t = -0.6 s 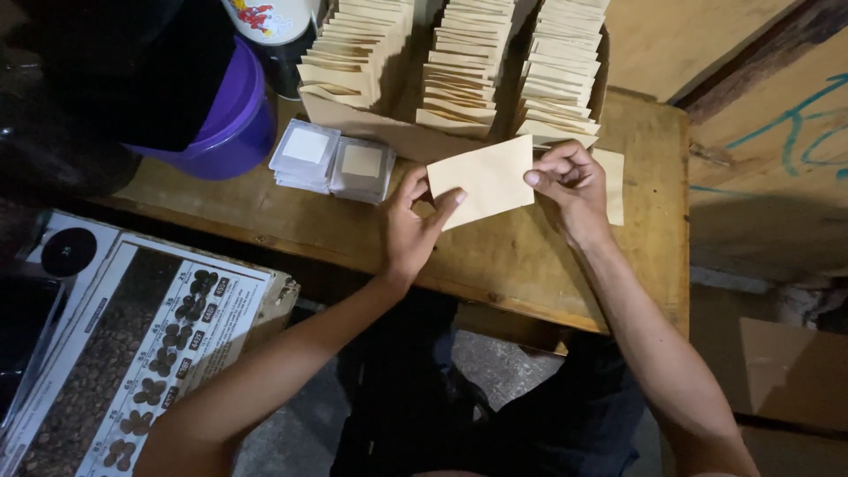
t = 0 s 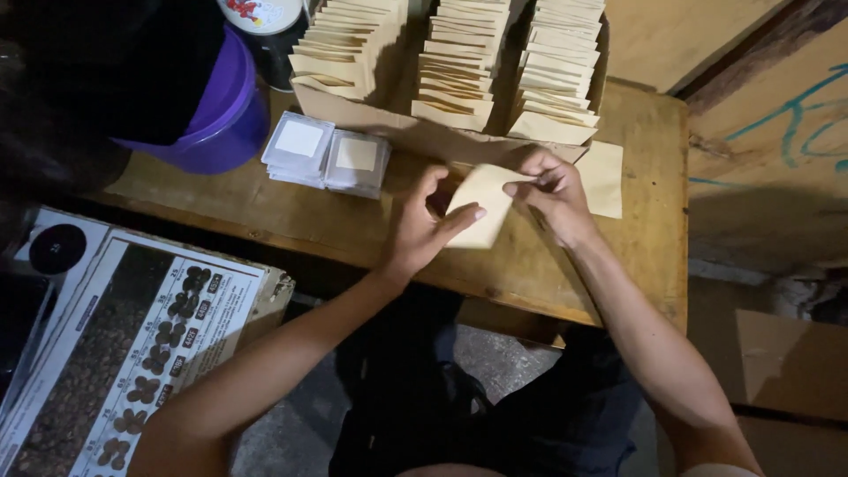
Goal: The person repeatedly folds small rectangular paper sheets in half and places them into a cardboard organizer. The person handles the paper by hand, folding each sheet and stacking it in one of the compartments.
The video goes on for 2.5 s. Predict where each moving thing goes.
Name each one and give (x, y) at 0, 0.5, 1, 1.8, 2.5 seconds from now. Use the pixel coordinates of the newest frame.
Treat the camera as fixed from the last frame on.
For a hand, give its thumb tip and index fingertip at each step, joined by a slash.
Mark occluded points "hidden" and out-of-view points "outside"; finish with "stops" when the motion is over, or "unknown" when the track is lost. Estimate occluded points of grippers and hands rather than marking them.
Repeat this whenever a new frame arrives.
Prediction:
tan rectangular paper sheet: (481, 203) (478, 189) (476, 182) (481, 176) (461, 178)
left hand: (478, 213)/(452, 174) (462, 193)/(454, 181) (461, 187)/(440, 161) (459, 188)/(448, 180) (465, 189)/(444, 183)
right hand: (507, 192)/(523, 184) (512, 174)/(516, 161) (515, 176)/(533, 149) (518, 182)/(527, 163) (509, 198)/(500, 175)

